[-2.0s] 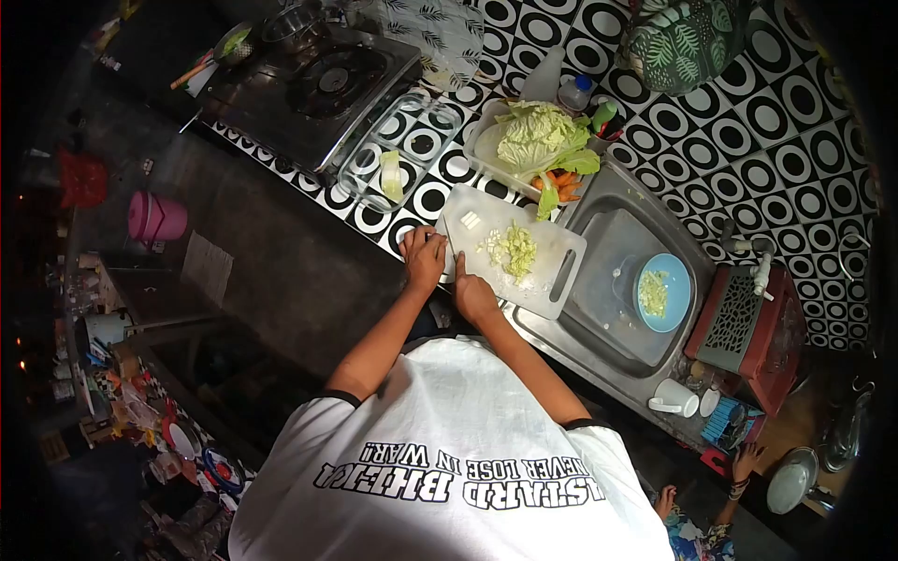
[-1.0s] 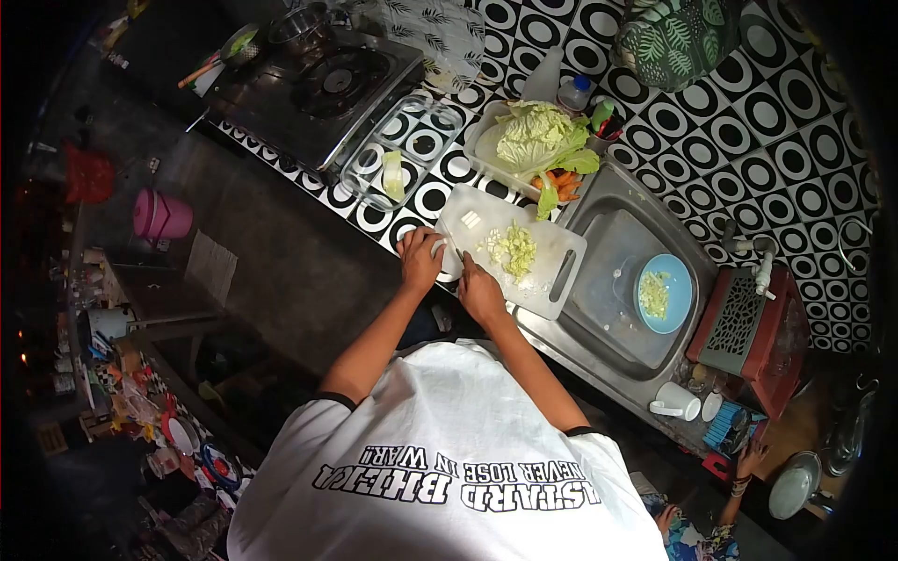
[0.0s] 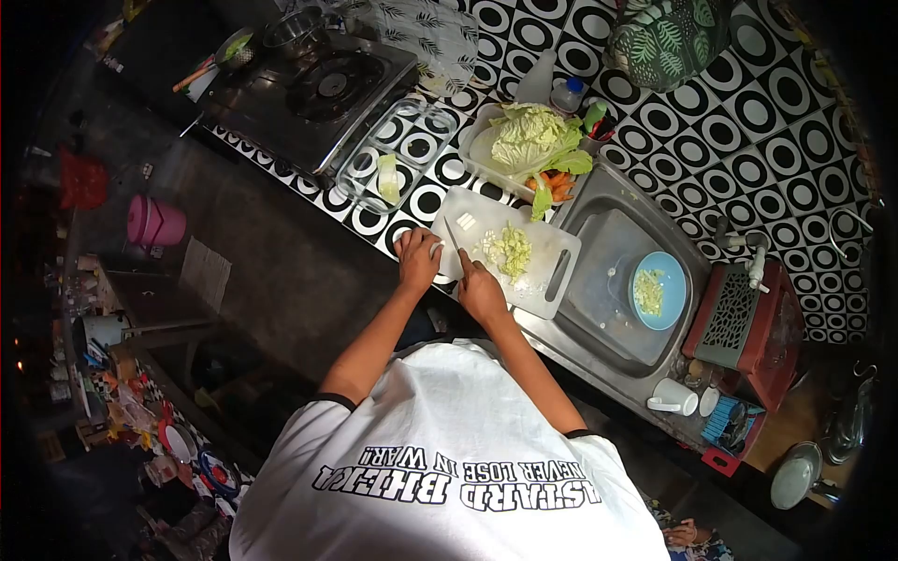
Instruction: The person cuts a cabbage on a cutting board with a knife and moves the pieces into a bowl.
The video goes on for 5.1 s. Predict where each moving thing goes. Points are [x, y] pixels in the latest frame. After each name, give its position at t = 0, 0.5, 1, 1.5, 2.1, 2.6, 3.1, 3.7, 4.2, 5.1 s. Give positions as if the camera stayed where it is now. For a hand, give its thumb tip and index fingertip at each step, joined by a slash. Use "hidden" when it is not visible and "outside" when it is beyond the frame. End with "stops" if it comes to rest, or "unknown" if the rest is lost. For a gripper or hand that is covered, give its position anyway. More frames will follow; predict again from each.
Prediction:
kitchen knife: [457, 244] [447, 251] [447, 251] [450, 256] [450, 262] [447, 267] [445, 266] [448, 269] [451, 270] [456, 272]
right hand: [464, 282]/[464, 251] [453, 289]/[456, 254] [448, 294]/[453, 259] [445, 297]/[455, 263] [434, 301]/[453, 272] [426, 302]/[447, 278] [426, 299]/[447, 274] [435, 309]/[450, 276] [445, 310]/[452, 277] [452, 315]/[460, 279]

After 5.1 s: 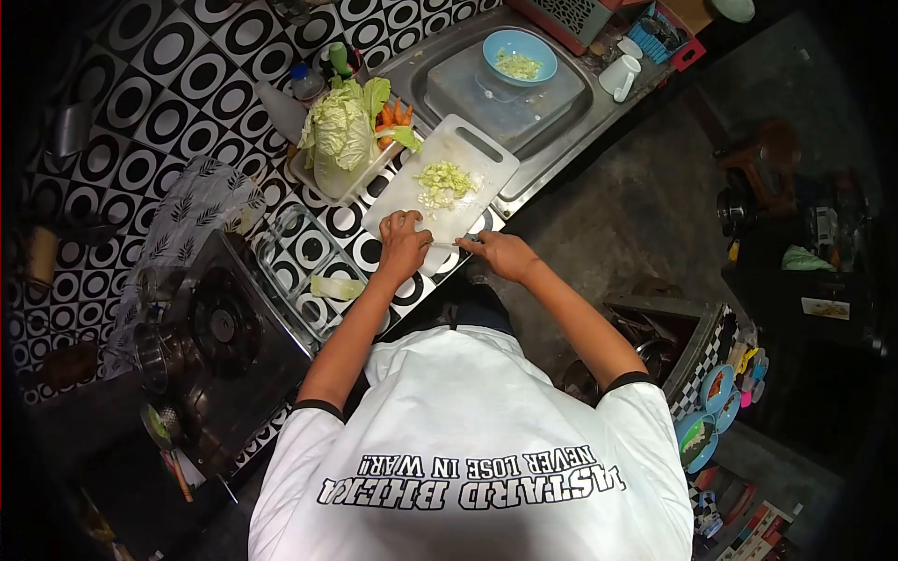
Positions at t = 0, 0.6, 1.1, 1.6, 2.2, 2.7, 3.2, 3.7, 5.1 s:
kitchen knife: [449, 243] [457, 245] [453, 245] [450, 239] [440, 237] [433, 237] [434, 234] [433, 242] [447, 193]
left hand: [427, 248]/[429, 242] [427, 248]/[428, 243] [425, 247]/[428, 243] [422, 242]/[423, 238] [421, 245]/[417, 236] [424, 251]/[408, 248] [426, 245]/[418, 245] [435, 264]/[413, 264] [404, 225]/[394, 215]
right hand: [490, 257]/[458, 240] [505, 261]/[470, 244] [502, 259]/[469, 242] [497, 261]/[464, 235] [482, 239]/[446, 232] [486, 231]/[442, 225] [477, 225]/[438, 222] [482, 234]/[441, 231] [497, 197]/[467, 185]

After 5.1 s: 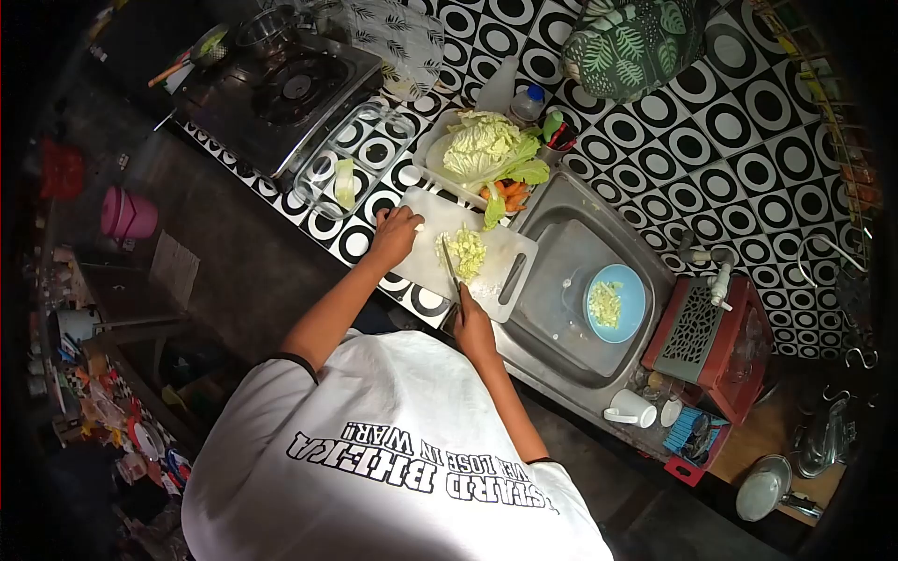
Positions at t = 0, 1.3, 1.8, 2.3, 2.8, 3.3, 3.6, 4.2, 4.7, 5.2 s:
kitchen knife: [452, 266] [435, 274] [429, 271] [426, 272] [435, 261] [422, 274] [420, 273] [423, 276] [421, 274] [411, 274]
white cabbage stem strips: [416, 222] [416, 222] [416, 222] [416, 222] [416, 222] [416, 222] [416, 222] [416, 222] [419, 245] hidden
left hand: [414, 233]/[422, 222] [399, 262]/[401, 252] [402, 263]/[404, 254] [408, 258]/[407, 251] [407, 259]/[407, 252] [407, 258]/[407, 254] [407, 258]/[407, 253] [410, 257]/[409, 251] [419, 255]/[423, 249] [419, 254]/[422, 251]
right hand: [460, 315]/[464, 283] [451, 313]/[450, 284] [445, 305]/[444, 284] [444, 310]/[438, 282] [449, 299]/[448, 277] [435, 312]/[432, 283] [433, 313]/[432, 283] [433, 317]/[434, 284] [406, 322]/[423, 292] [382, 314]/[406, 292]

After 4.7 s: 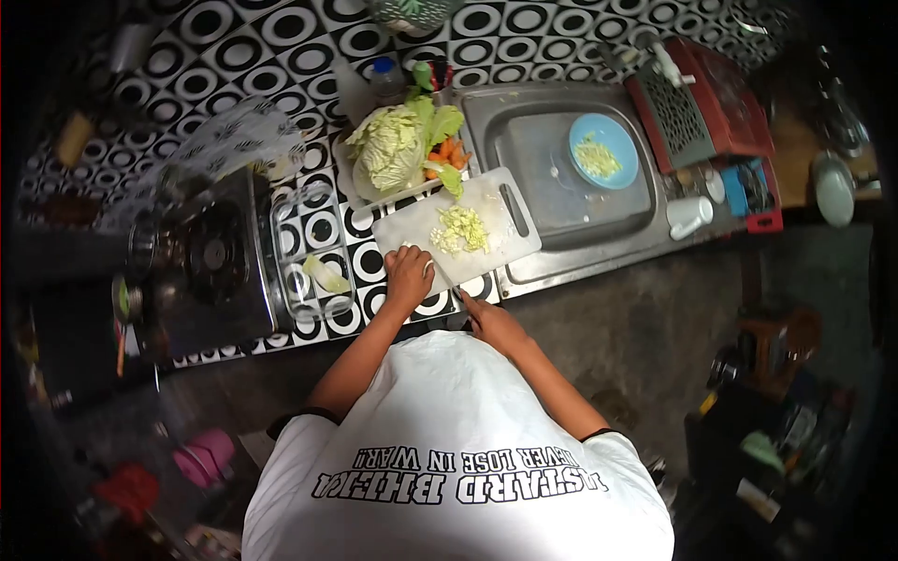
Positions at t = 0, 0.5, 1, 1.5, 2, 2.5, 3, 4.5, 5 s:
right hand: [473, 323]/[462, 289] [451, 336]/[451, 303] [446, 335]/[450, 299] [440, 309]/[444, 286] [442, 309]/[445, 300] [447, 316]/[452, 302] [446, 333]/[450, 298] [444, 316]/[445, 282] [437, 311]/[440, 278]

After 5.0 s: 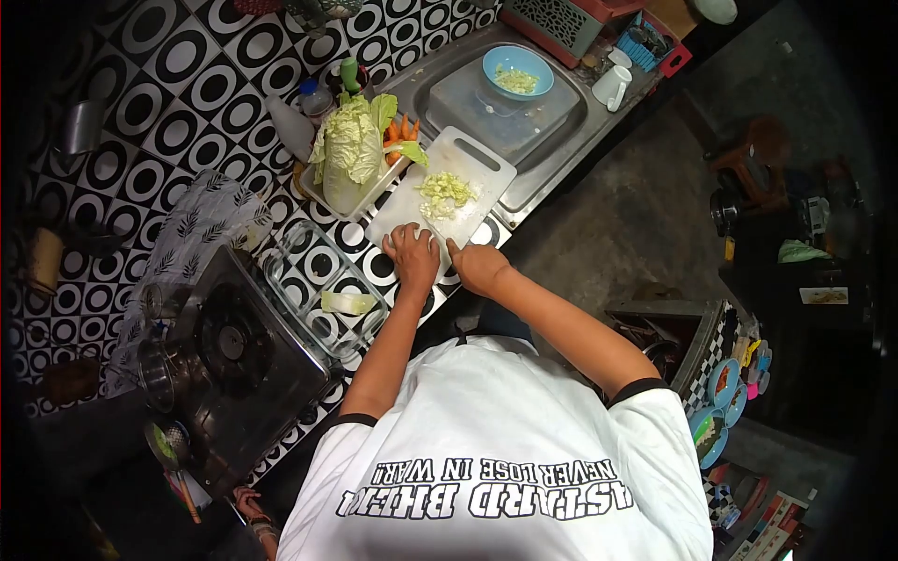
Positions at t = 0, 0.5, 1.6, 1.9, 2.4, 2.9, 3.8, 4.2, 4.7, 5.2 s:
kitchen knife: [441, 236] [440, 237] [442, 239] [443, 240] [446, 242] [446, 243] [444, 239] [453, 235] [452, 233] [464, 240]
white cabbage stem strips: [420, 233] [420, 232] [420, 232] [420, 232] [421, 232] [420, 233] [420, 235] [421, 235] [427, 245] [437, 239]
right hand: [466, 267]/[451, 238] [465, 269]/[452, 242] [468, 277]/[453, 243] [471, 279]/[455, 243] [474, 279]/[458, 246] [479, 283]/[459, 249] [479, 278]/[457, 245] [496, 267]/[466, 238] [496, 261]/[466, 238] [507, 266]/[477, 245]

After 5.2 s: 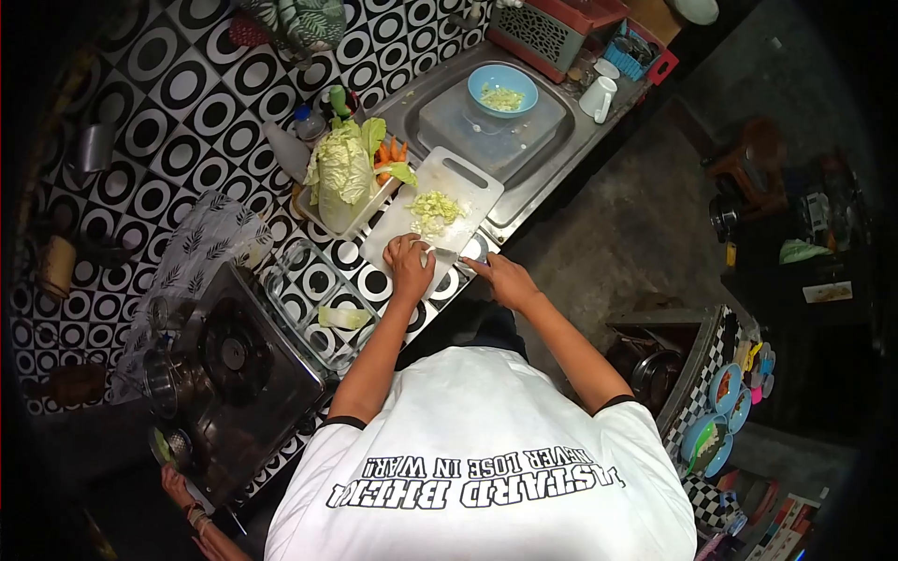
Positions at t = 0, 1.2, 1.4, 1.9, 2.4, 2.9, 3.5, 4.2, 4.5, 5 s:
kitchen knife: [452, 255] [459, 252] [453, 257] [454, 267] [445, 274] [444, 275] [443, 275] stops
white cabbage stem strips: [427, 255] [423, 261] [424, 263] [426, 258] [424, 256] hidden hidden hidden [400, 249] [401, 249]
right hand: [495, 280]/[464, 260] [499, 275]/[480, 257] [488, 284]/[474, 265] [476, 300]/[467, 277] [464, 308]/[456, 284] [467, 310]/[457, 284] [472, 317]/[458, 284] [467, 308]/[452, 277] stops

